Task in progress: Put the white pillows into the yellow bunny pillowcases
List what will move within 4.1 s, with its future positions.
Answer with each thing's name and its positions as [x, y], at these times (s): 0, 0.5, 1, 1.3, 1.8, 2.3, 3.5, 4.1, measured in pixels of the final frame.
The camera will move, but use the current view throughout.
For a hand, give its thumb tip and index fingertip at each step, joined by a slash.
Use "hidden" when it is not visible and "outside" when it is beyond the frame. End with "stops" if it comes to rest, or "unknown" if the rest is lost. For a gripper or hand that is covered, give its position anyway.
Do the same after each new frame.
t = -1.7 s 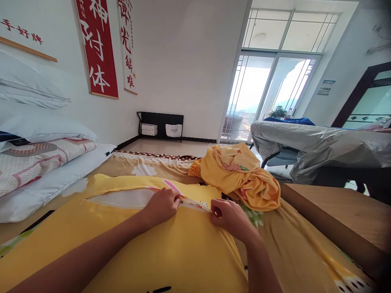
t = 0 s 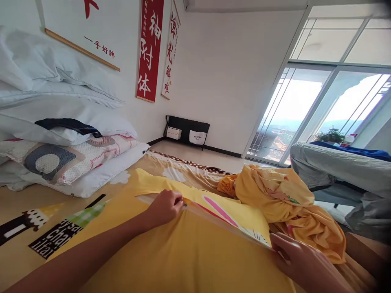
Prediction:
pillow in yellow bunny pillowcase: [180, 252] [165, 263] [162, 260] [160, 261] [160, 257] [162, 256] [164, 252] [167, 248]
left hand: [182, 203]/[175, 209] [182, 206]/[181, 214] [177, 203]/[178, 210] [168, 200]/[168, 207] [148, 195]/[149, 202] [135, 192]/[138, 193] [138, 193]/[143, 190] [136, 192]/[140, 193]
right hand: [276, 254]/[279, 257] [203, 223]/[200, 214] [192, 207]/[193, 214] [192, 207]/[194, 215] [193, 206]/[195, 213] [196, 207]/[197, 214] [196, 207]/[196, 214] [215, 217]/[212, 217]

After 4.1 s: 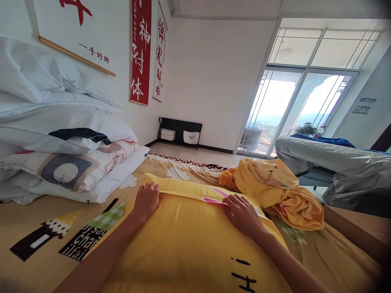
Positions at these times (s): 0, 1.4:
right hand: [227, 204]/[225, 204] [262, 226]/[263, 230]

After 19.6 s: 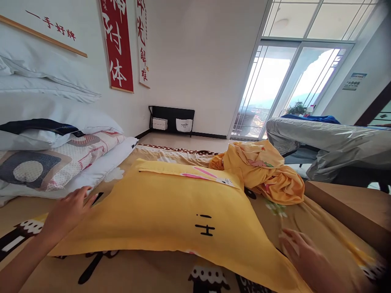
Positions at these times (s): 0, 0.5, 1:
left hand: [97, 195]/[92, 189] [182, 168]/[179, 161] [169, 170]/[164, 166]
right hand: [279, 235]/[278, 230] [191, 170]/[195, 166] [201, 176]/[203, 173]

